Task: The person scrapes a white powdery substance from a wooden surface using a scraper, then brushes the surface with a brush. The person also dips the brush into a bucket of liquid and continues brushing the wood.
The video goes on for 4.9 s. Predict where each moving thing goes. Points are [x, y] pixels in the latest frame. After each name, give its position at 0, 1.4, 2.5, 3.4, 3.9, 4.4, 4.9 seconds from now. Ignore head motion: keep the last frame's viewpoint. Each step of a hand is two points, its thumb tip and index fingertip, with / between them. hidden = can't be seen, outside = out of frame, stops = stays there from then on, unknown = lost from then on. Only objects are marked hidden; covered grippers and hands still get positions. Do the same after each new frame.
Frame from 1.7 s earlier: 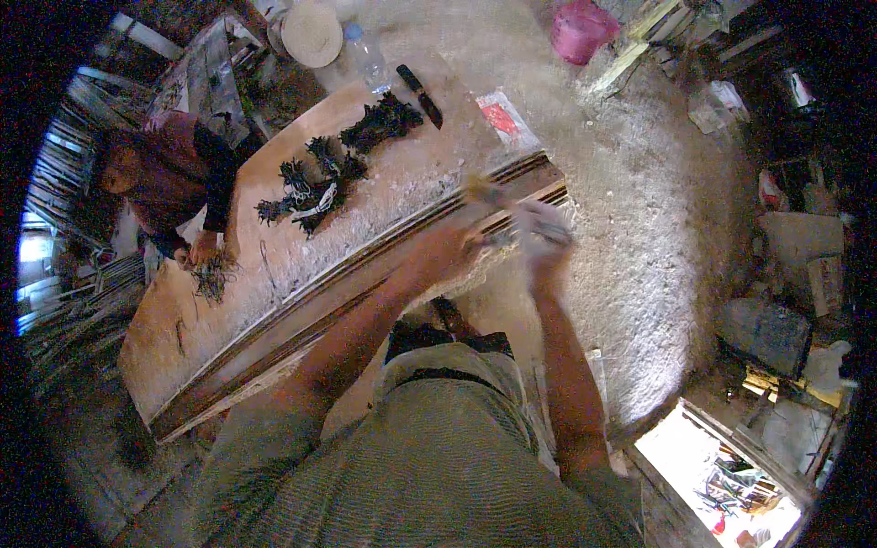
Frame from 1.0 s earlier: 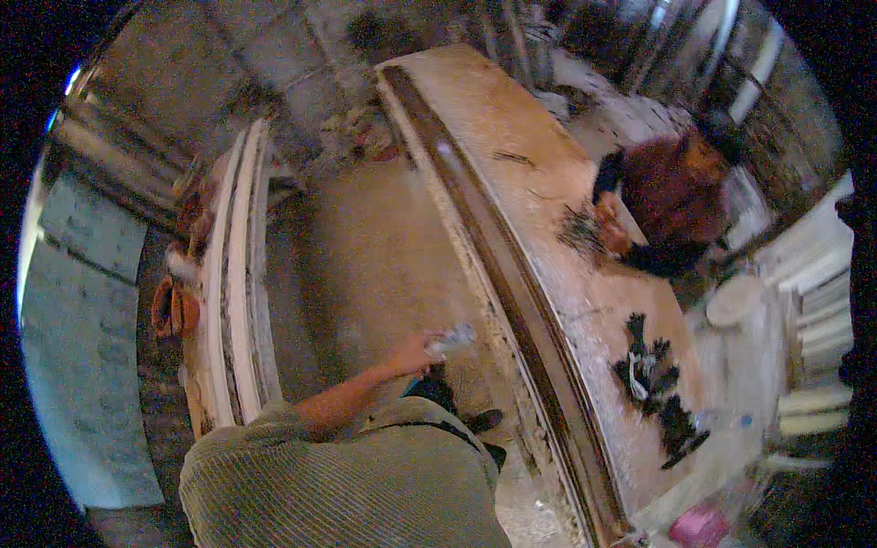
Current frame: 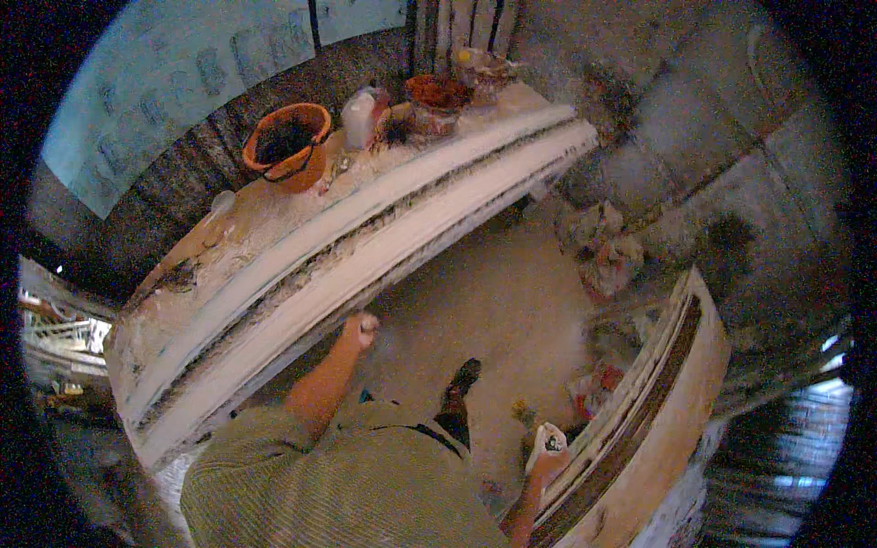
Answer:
wooden-handled paintbrush: [532, 423] [544, 150] [535, 137] [467, 119] [431, 112] [430, 114] [439, 106]
metal scraper: [369, 326] [442, 150] [479, 146] [438, 153] stops
left hand: [372, 316]/[375, 315] [429, 164]/[437, 157] [469, 167]/[476, 156] [428, 177]/[417, 166] [416, 175]/[402, 166] [416, 177]/[402, 166] [371, 321]/[362, 332]
right hand: [543, 426]/[550, 423] [557, 160]/[554, 156] [542, 143]/[544, 144] [442, 109]/[442, 107] [433, 116]/[431, 115] [438, 117]/[438, 117] [444, 105]/[445, 105]

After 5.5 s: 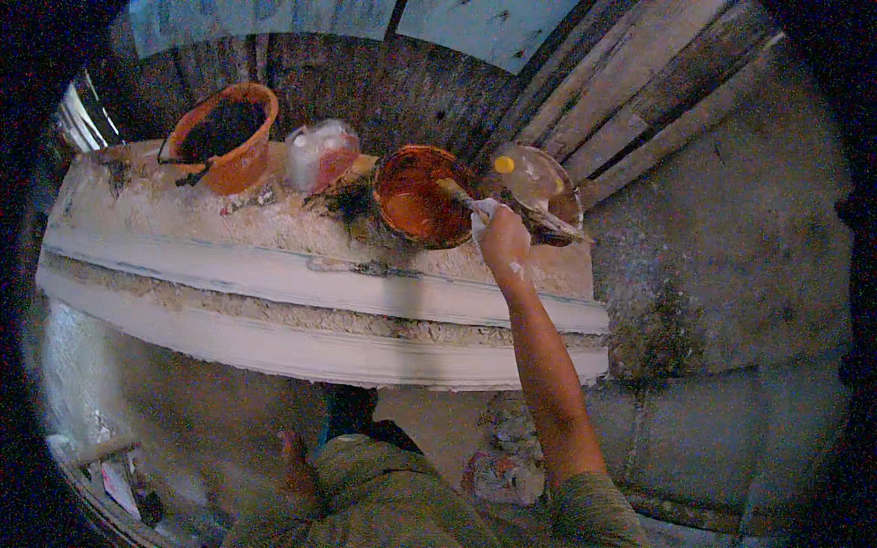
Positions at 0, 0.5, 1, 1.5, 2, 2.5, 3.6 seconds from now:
wooden-handled paintbrush: [463, 197] [464, 178] [427, 199] [432, 183] [455, 178] [534, 356] outside
left hand: [293, 427]/[290, 431] [306, 408]/[304, 413] [298, 391]/[296, 398] [298, 305]/[295, 304] [334, 292]/[331, 295] [409, 392]/[404, 391] outside
right hand: [480, 218]/[482, 209] [476, 189]/[474, 188] [436, 210]/[442, 211] [443, 196]/[450, 197] [459, 204]/[461, 196] [512, 381]/[511, 378] outside

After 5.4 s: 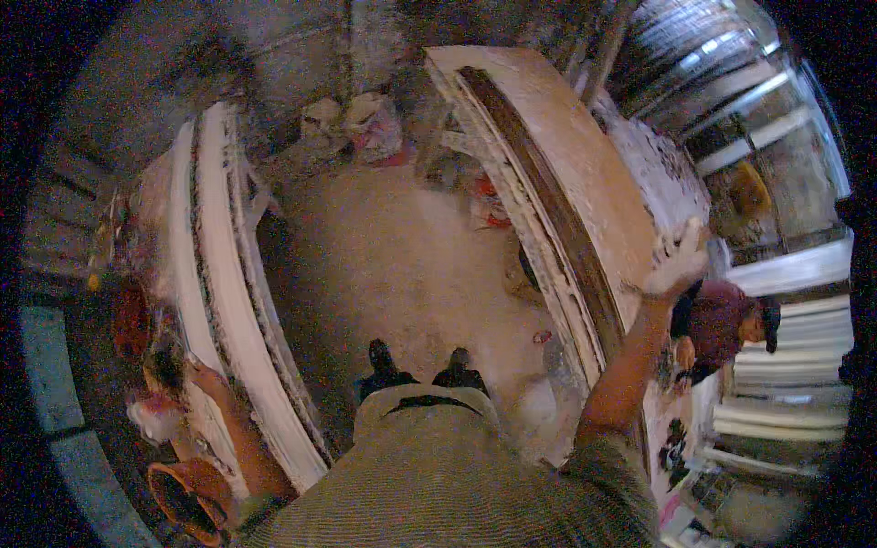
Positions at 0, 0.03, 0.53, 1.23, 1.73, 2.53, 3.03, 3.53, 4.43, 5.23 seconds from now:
wooden-handled paintbrush: [722, 215] [728, 243] [711, 334] [680, 414] [671, 474] [687, 540] [652, 529] [690, 498] [682, 407] [685, 273]
metal scraper: hidden hidden [486, 358] [545, 447] [560, 484] [602, 528] [620, 526] [599, 509] [580, 479] [498, 435]
left hand: [192, 330]/[187, 329] [200, 334]/[196, 332] [479, 373]/[473, 369] [536, 454]/[530, 452] [548, 492]/[543, 487] [593, 529]/[588, 528] [611, 529]/[606, 527] [590, 513]/[586, 510] [573, 483]/[566, 482] [501, 439]/[492, 436]
right hand: [646, 221]/[647, 219] [645, 228]/[646, 225] [650, 303]/[648, 310] [660, 429]/[657, 431] [664, 495]/[662, 495] outside [659, 534]/[661, 531] [670, 517]/[673, 513] [679, 431]/[678, 422] [625, 289]/[621, 286]

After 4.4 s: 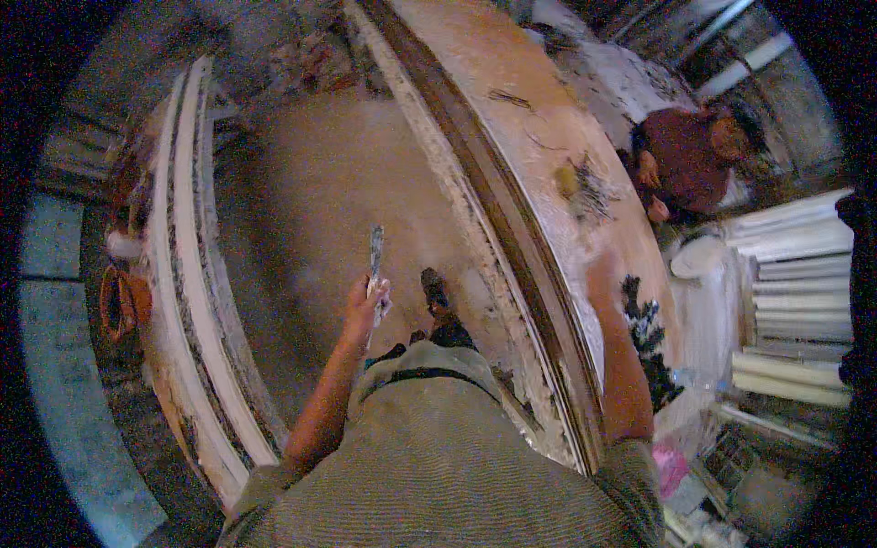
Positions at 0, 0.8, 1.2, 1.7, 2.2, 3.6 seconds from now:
wooden-handled paintbrush: [577, 204] [490, 30] [238, 93] [143, 157] [138, 142] outside
metal scraper: [375, 262] [287, 194] [212, 229] [178, 245] [182, 244] [235, 197]
left hand: [384, 284]/[381, 286] [293, 204]/[296, 211] [209, 228]/[215, 227] [180, 254]/[178, 255] [183, 253]/[182, 253] [223, 197]/[235, 199]
right hand: [586, 246]/[585, 238] [421, 61]/[424, 64] [246, 98]/[252, 94] [148, 151]/[148, 149] [141, 143]/[139, 140] [442, 5]/[447, 13]

